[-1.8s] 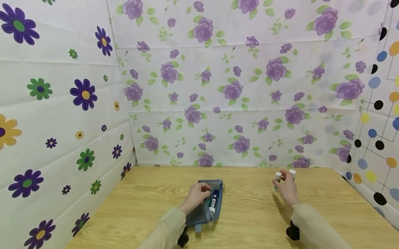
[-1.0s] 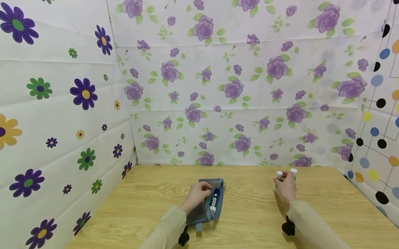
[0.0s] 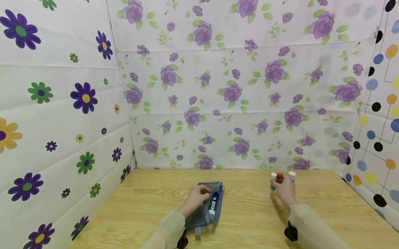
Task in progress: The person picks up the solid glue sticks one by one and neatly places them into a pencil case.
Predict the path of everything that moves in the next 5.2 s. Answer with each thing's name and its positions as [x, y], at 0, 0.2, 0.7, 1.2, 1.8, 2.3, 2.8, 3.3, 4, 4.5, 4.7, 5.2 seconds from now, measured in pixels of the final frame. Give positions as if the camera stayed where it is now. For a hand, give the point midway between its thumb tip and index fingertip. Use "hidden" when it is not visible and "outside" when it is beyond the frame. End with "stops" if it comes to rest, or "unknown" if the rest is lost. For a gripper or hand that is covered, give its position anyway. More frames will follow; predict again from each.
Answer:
green and white glue stick: [273, 182] [272, 183] [270, 183] [266, 182] [262, 181] [259, 181] [253, 183] [250, 183] [248, 184] [244, 186] [242, 186] [238, 187]
right hand: [270, 176] [268, 176] [266, 176] [262, 175] [258, 175] [255, 174] [249, 176] [246, 177] [244, 178] [241, 179] [239, 178] [235, 179]

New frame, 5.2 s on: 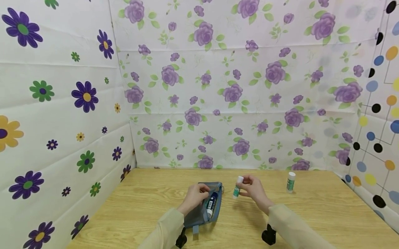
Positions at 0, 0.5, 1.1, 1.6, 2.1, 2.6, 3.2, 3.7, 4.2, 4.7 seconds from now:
green and white glue stick: [238, 187] [234, 189] [228, 193] [226, 196] [223, 198] [219, 201] [217, 203] [216, 205] [216, 205] [213, 204]
right hand: [235, 179] [232, 181] [226, 185] [224, 188] [220, 189] [217, 192] [216, 196] [215, 198] [216, 201] [212, 202]

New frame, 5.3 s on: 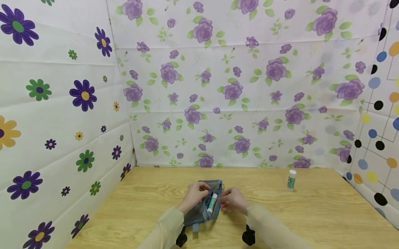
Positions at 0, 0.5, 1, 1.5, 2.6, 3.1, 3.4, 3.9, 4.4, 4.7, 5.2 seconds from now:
right hand: [217, 196] [227, 190] [236, 186] [247, 185] [272, 181] [285, 177] [291, 175] [294, 174] [292, 174] stops

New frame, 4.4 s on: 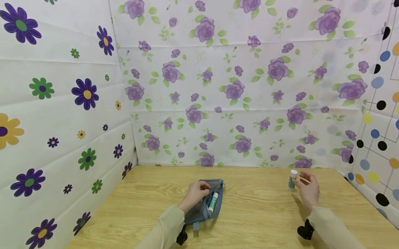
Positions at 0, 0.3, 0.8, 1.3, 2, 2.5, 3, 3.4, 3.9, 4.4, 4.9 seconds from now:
green and white glue stick: [292, 180] [292, 180] [292, 180] [293, 180] [292, 180] [292, 179] [290, 178] [286, 178] [280, 179] [274, 178] [267, 178]
right hand: [293, 173] [292, 174] [291, 175] [290, 174] [289, 174] [288, 173] [285, 172] [282, 171] [276, 172] [269, 172] [263, 172]

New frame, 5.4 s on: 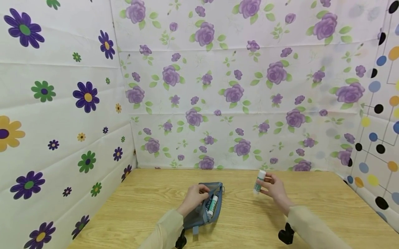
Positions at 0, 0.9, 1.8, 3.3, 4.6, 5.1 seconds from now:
green and white glue stick: [259, 183] [246, 186] [235, 190] [220, 201] [212, 204] [213, 206]
right hand: [256, 175] [243, 179] [231, 183] [217, 194] [213, 201] [217, 199]

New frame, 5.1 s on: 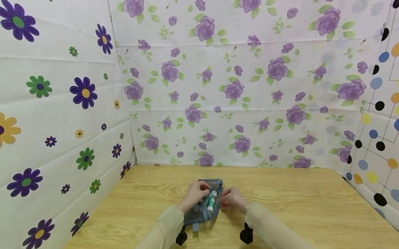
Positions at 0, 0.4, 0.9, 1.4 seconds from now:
right hand: [217, 196] [223, 195] [230, 192] [244, 184]

